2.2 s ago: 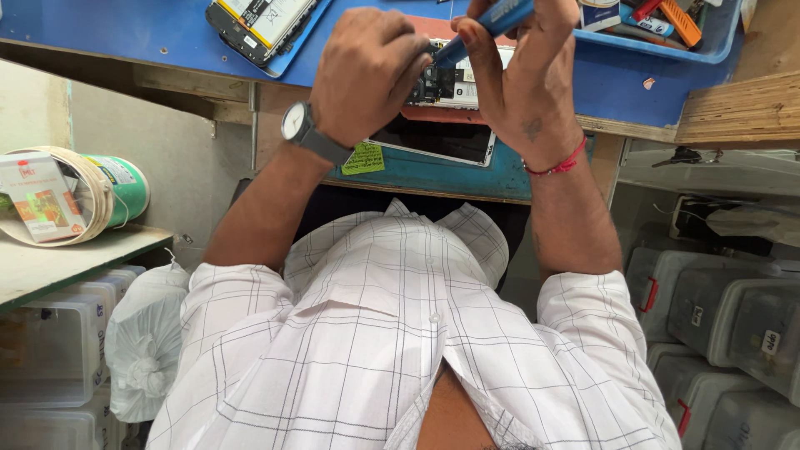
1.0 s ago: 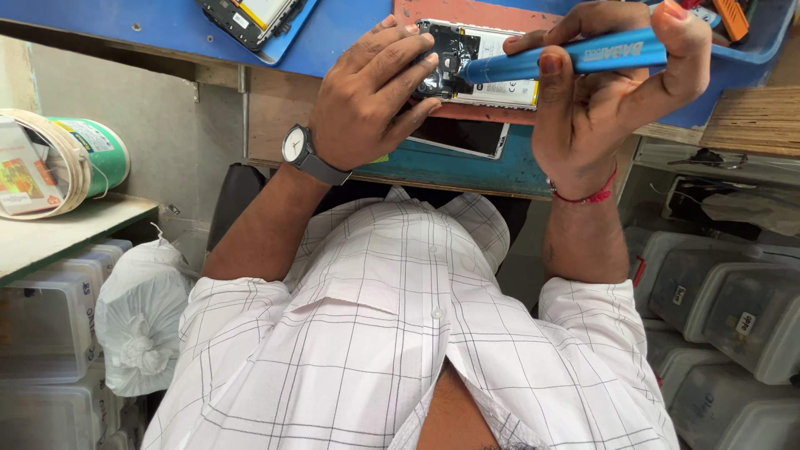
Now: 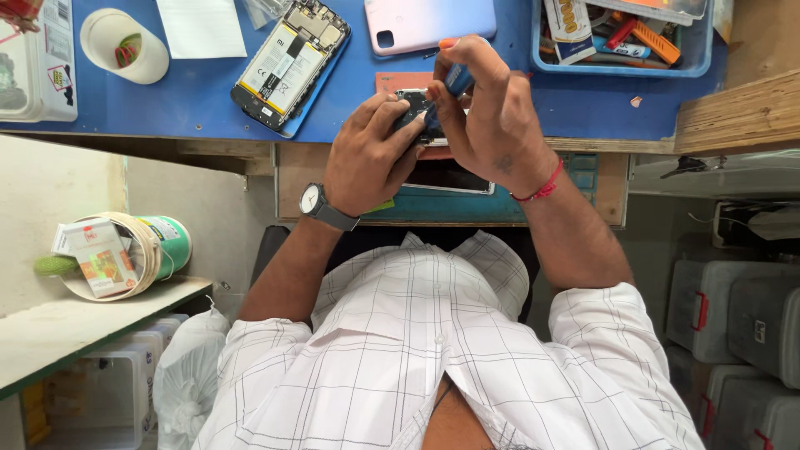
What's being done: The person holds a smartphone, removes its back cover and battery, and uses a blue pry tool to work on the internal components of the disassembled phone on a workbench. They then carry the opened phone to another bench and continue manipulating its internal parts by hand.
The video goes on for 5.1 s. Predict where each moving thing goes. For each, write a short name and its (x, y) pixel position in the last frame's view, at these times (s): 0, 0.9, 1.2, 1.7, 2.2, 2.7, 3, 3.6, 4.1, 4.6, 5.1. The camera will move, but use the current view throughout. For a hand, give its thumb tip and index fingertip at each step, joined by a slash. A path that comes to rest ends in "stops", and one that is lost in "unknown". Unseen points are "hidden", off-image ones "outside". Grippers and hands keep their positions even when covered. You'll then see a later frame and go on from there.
blue screwdriver: (452, 87) (518, 103) (501, 117) (481, 113) (445, 128) (434, 96) (431, 98) (490, 77) (538, 47) (494, 64) (469, 63)
opened smartphone with white battery: (431, 117) (451, 120) (451, 120) (451, 117) (449, 113) (470, 110) (475, 108) (453, 118) (453, 118) (453, 118) (444, 107)
left hand: (419, 147)/(421, 117) (435, 67)/(420, 74) (433, 79)/(423, 69) (399, 153)/(399, 113) (408, 153)/(406, 109) (418, 157)/(405, 111) (422, 153)/(407, 100) (419, 139)/(400, 108) (424, 58)/(422, 61) (395, 67)/(393, 69) (402, 141)/(394, 121)
right hand: (434, 78)/(453, 44) (510, 98)/(579, 59) (486, 110)/(544, 84) (469, 109)/(527, 83) (434, 118)/(464, 101) (407, 112)/(432, 82) (408, 101)/(435, 69) (466, 75)/(517, 37) (554, 38)/(637, 5) (484, 58)/(533, 32) (457, 60)/(508, 23)

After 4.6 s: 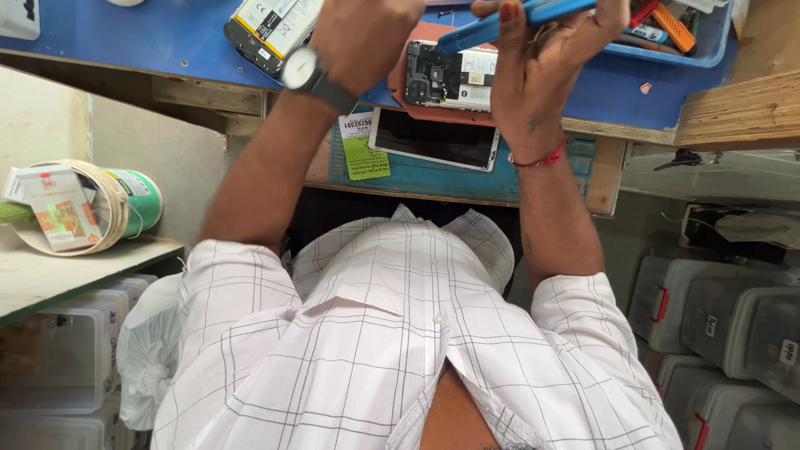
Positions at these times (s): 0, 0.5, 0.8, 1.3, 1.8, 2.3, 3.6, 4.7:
blue screwdriver: (522, 18) (497, 12) (495, 4) outside outside (426, 5) (510, 30) (461, 17)
opened smartphone with white battery: (465, 77) (459, 63) (453, 59) (450, 57) (441, 65) (454, 78) (464, 69) (440, 71)
left hand: (405, 17)/(402, 19) (407, 100)/(400, 77) (408, 100)/(399, 71) (409, 94)/(407, 65) (412, 94)/(409, 68) (413, 101)/(411, 75) (428, 11)/(428, 3) (416, 95)/(416, 62)
right hand: (510, 11)/outside (482, 9)/outside outside outside outside outside (500, 23)/outside (437, 19)/outside

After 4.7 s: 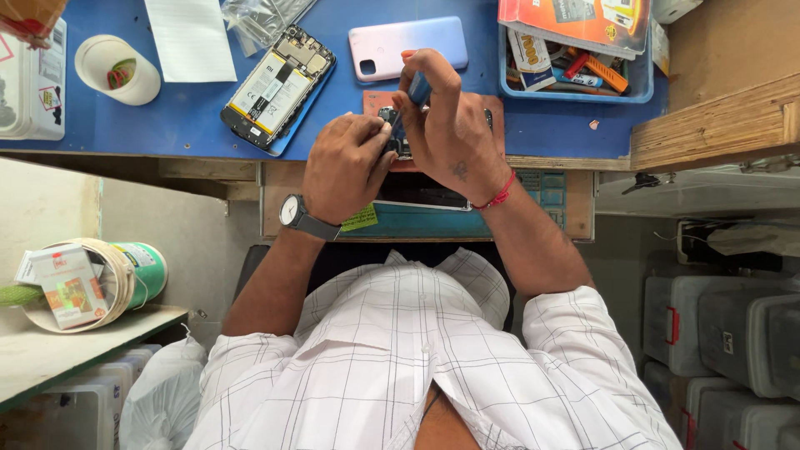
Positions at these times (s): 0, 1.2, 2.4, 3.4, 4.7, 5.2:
blue screwdriver: (418, 90) (500, 89) (490, 17) (417, 94) (418, 75) (453, 126)
opened smartphone with white battery: (410, 132) (442, 132) (442, 132) (430, 137) (433, 142) (432, 133)
black plastic motherboard cover: (392, 130) (392, 130) (392, 130) (392, 129) (387, 120) (385, 95)
left hand: (392, 155)/(388, 127) (418, 79)/(401, 87) (361, 97)/(347, 101) (378, 153)/(358, 69) (383, 154)/(358, 68) unknown
right hand: (399, 93)/(418, 57) (490, 80)/(553, 47) (473, 25)/outside (394, 119)/(420, 91) (391, 94)/(404, 101) (431, 158)/(434, 91)

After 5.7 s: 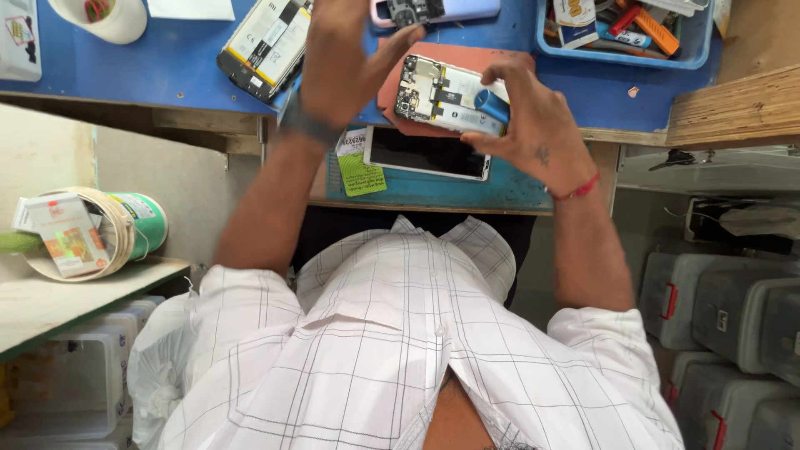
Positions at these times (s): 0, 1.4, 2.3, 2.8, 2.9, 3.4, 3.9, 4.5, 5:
opened smartphone with white battery: (452, 98) (426, 211) (430, 220) (434, 226) (435, 225) (439, 219) (438, 220) (436, 225) (433, 215)
left hand: (416, 34)/outside (374, 176)/(459, 186) (419, 194)/(454, 204) (431, 203)/(452, 227) (430, 202)/(453, 222) (432, 200)/(459, 221) (430, 195)/(457, 215) (434, 205)/(443, 225) (421, 190)/(451, 200)
right hand: (465, 139)/(491, 75) (578, 113)/(579, 90) (446, 206)/(455, 189) (451, 217)/(462, 199) (454, 232)/(467, 203) (474, 203)/(491, 187) (460, 216)/(474, 200) (441, 222)/(456, 202) (435, 263)/(465, 240)

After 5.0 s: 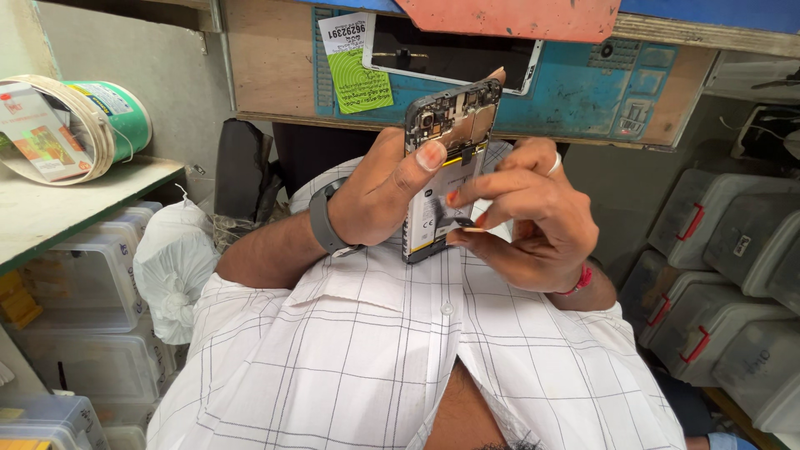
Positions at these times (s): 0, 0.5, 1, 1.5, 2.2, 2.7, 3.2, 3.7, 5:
opened smartphone with white battery: (446, 172) (451, 167) (451, 166) (451, 164) (446, 171) (449, 159) (453, 175) (451, 166) (463, 134)
left hand: (431, 149)/(473, 152) (448, 184)/(439, 136) (451, 183)/(439, 133) (444, 177)/(428, 126) (430, 157)/(462, 172) (453, 156)/(466, 143) (419, 145)/(473, 135) (424, 153)/(446, 151) (465, 96)/(493, 87)
right hand: (443, 240)/(486, 221) (468, 230)/(476, 236) (456, 236)/(464, 238) (460, 208)/(526, 212) (441, 199)/(468, 200) (451, 176)/(472, 183) (488, 215)/(515, 202) (458, 204)/(497, 198) (588, 154)/outside

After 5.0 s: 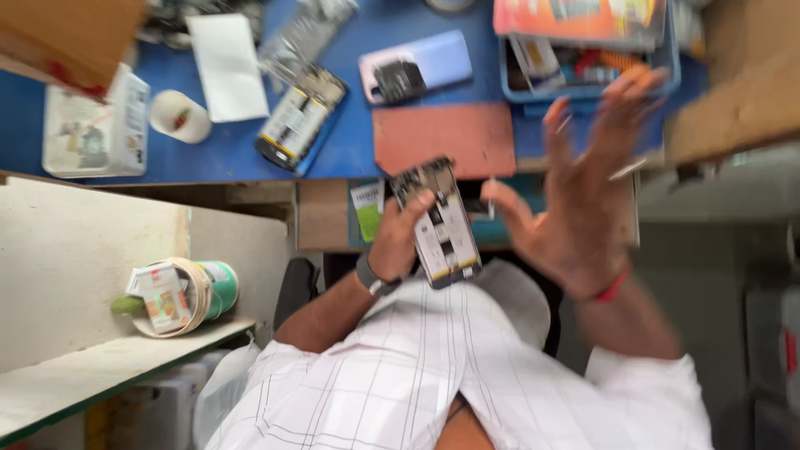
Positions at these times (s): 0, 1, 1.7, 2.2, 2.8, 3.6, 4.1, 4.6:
opened smartphone with white battery: (436, 222) (445, 187) (435, 149) (436, 139) (438, 137) stops
left hand: (429, 196)/(451, 193) (423, 198)/(421, 168) (411, 158)/(403, 145) (398, 133)/(401, 136) (400, 126)/(402, 130) (400, 117)/(403, 120) stops
right hand: (496, 205)/(564, 127) (486, 223)/(447, 169) (447, 160)/(434, 140) (439, 126)/(438, 125) (435, 116)/(435, 122) (436, 112)/(437, 117) (435, 116)/(440, 124) (436, 116)/(439, 125)

